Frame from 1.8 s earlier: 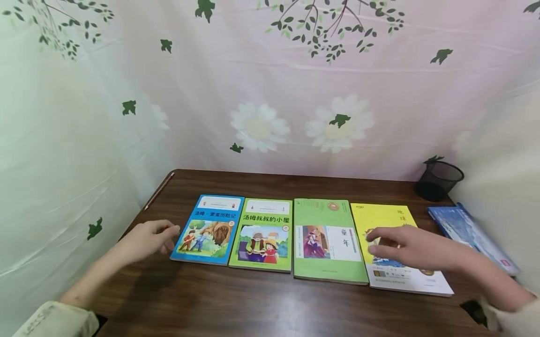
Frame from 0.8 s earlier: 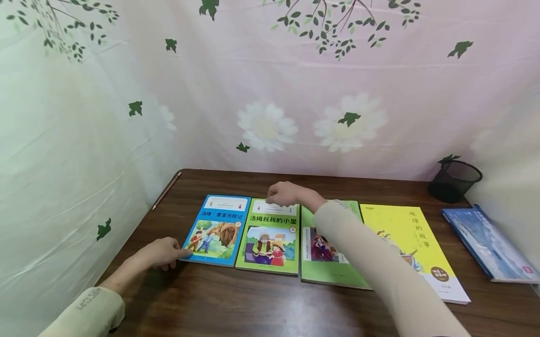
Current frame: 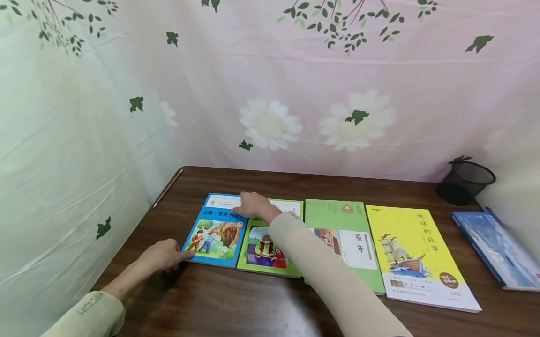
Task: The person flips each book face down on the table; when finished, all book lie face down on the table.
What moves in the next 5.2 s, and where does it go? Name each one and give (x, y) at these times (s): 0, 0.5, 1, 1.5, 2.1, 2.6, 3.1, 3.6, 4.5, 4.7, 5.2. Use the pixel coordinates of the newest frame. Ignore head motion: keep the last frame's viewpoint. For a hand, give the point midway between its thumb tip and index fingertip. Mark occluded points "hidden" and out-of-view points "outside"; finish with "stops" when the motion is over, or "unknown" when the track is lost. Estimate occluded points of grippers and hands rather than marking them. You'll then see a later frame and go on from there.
left hand: (185, 265) (186, 262) (187, 257) (181, 253) (179, 252) (178, 254) (178, 254) (177, 254) (181, 256) (182, 256) (188, 255)

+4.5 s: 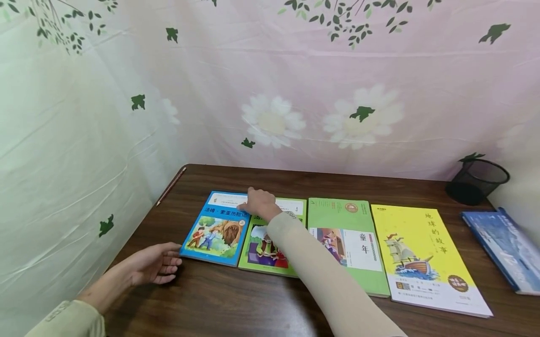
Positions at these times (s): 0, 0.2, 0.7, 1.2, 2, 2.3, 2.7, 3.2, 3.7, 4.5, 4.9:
left hand: (182, 255) (184, 254) (189, 254) (191, 253) (190, 254) (190, 254) (190, 254) (188, 250) (184, 239) (195, 239) (201, 241)
right hand: (246, 199) (247, 199) (247, 199) (247, 200) (247, 200) (246, 200) (247, 200) (247, 199) (244, 199) (223, 177) (215, 171)

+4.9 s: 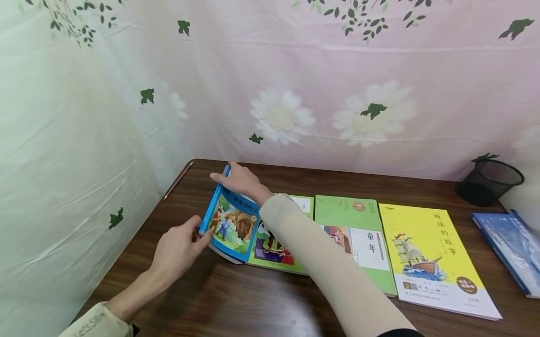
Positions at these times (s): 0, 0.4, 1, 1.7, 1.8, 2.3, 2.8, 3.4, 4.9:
bright blue illustrated paperback book: (231, 218) (233, 219) (234, 219) (239, 221) (239, 221) (239, 220) (226, 205) (222, 200) (221, 204)
left hand: (209, 236) (212, 238) (214, 238) (214, 235) (214, 240) (217, 245) (217, 241) (217, 234) (196, 233)
right hand: (223, 167) (226, 168) (230, 172) (235, 167) (235, 169) (235, 168) (235, 160) (235, 155) (248, 169)

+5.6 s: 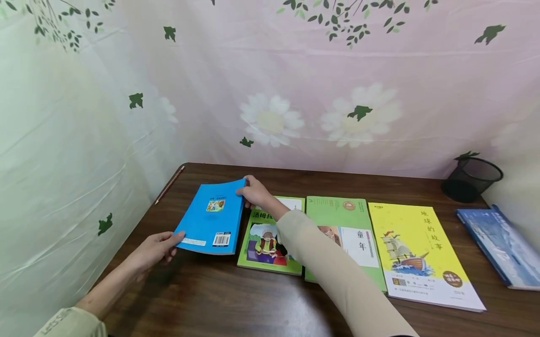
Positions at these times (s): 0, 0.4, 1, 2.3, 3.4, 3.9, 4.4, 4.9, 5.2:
left hand: (184, 241) (184, 248) (185, 248) (183, 251) (181, 249) (181, 250) (182, 253) stops
right hand: (242, 184) (243, 189) (244, 194) (246, 196) stops

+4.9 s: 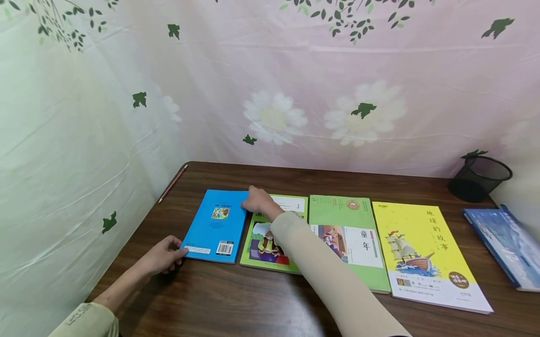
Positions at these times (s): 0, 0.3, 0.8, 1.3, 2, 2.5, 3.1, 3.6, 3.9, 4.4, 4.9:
left hand: (185, 250) (183, 254) (183, 255) (183, 254) (182, 255) (180, 253) (181, 252) (196, 239) (222, 248) (239, 261) (243, 266)
right hand: (249, 198) (249, 198) (249, 195) (249, 195) (251, 195) (252, 197) (250, 194) (268, 188) (291, 191) (306, 201) (306, 207)

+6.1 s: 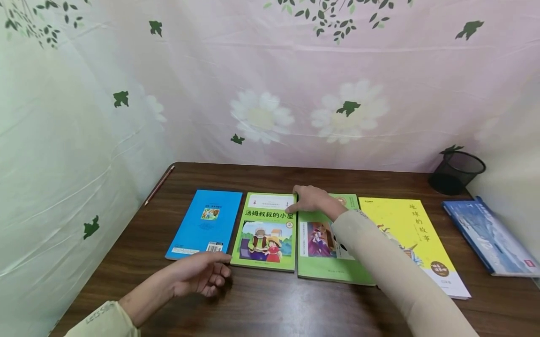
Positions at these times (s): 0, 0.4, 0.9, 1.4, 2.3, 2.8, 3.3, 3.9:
left hand: (234, 263) (233, 261) (231, 261) (232, 261) (238, 257) (240, 252) (243, 249) (247, 250)
right hand: (294, 205) (294, 206) (294, 206) (294, 206) (293, 204) (275, 199) (255, 190) (249, 189)

